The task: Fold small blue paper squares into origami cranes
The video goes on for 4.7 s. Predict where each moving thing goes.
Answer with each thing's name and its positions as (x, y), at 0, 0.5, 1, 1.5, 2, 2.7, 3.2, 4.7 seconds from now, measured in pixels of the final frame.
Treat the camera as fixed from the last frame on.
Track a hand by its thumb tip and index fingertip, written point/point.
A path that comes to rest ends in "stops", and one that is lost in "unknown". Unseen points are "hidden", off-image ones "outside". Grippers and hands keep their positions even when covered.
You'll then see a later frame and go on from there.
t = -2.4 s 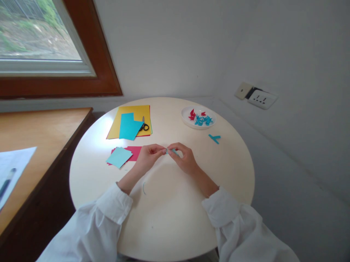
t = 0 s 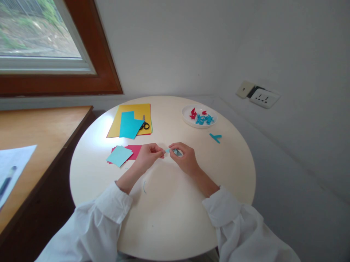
left hand: (166, 152)/(163, 155) (168, 151)/(161, 152) (167, 151)/(161, 149) (169, 151)/(163, 150) (169, 151)/(163, 151) (167, 153)/(163, 151) (171, 152)/(162, 151) (165, 149)/(160, 149)

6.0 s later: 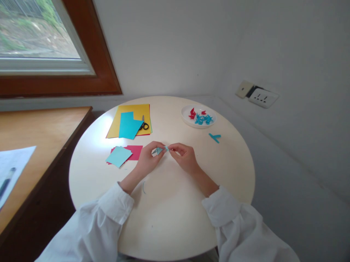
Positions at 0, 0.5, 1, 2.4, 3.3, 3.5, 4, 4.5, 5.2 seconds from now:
left hand: (166, 150)/(166, 149) (165, 148)/(164, 150) (164, 148)/(161, 150) (164, 149)/(161, 150) (163, 148)/(160, 146) (163, 148)/(160, 145) (164, 150)/(161, 147) (164, 149)/(163, 142) (164, 152)/(165, 145)
right hand: (170, 150)/(168, 149) (168, 150)/(168, 150) (167, 149)/(168, 150) (168, 150)/(168, 146) (169, 149)/(169, 145) (171, 148)/(169, 144) (167, 152)/(167, 145) (171, 147)/(172, 142) (169, 149)/(170, 143)

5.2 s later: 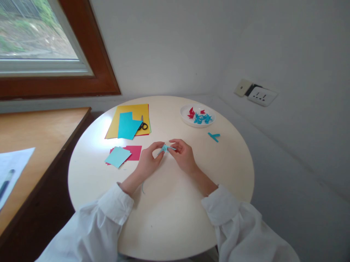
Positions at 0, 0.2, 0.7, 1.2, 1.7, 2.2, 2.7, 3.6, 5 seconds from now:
left hand: (163, 152)/(164, 145) (165, 151)/(160, 148) (165, 151)/(167, 155) (168, 151)/(170, 156) (168, 152)/(169, 157) (169, 153)/(173, 153) (163, 155)/(169, 149) (164, 150)/(165, 153) (165, 150)/(165, 151)
right hand: (168, 149)/(169, 143) (171, 148)/(171, 141) (168, 151)/(166, 147) (169, 150)/(165, 151) (167, 151)/(162, 153) (168, 151)/(162, 153) (171, 146)/(171, 142) (168, 148)/(167, 148) (165, 151)/(169, 139)

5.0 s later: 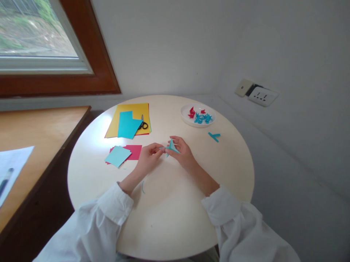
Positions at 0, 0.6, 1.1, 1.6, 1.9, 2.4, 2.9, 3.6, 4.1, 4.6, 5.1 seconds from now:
right hand: (165, 150)/(170, 139) (167, 152)/(172, 152) (166, 152)/(170, 151) (167, 150)/(168, 151) (168, 149)/(169, 150) (169, 149)/(170, 150) (170, 149)/(170, 150) (169, 151)/(168, 152) stops

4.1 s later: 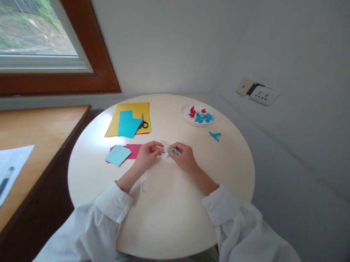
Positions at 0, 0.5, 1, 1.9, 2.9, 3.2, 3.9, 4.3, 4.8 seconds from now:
light blue folded paper crane: (171, 151) (171, 152) (171, 152) (171, 152) (170, 151) (168, 151) (164, 148) (164, 146) (164, 144)

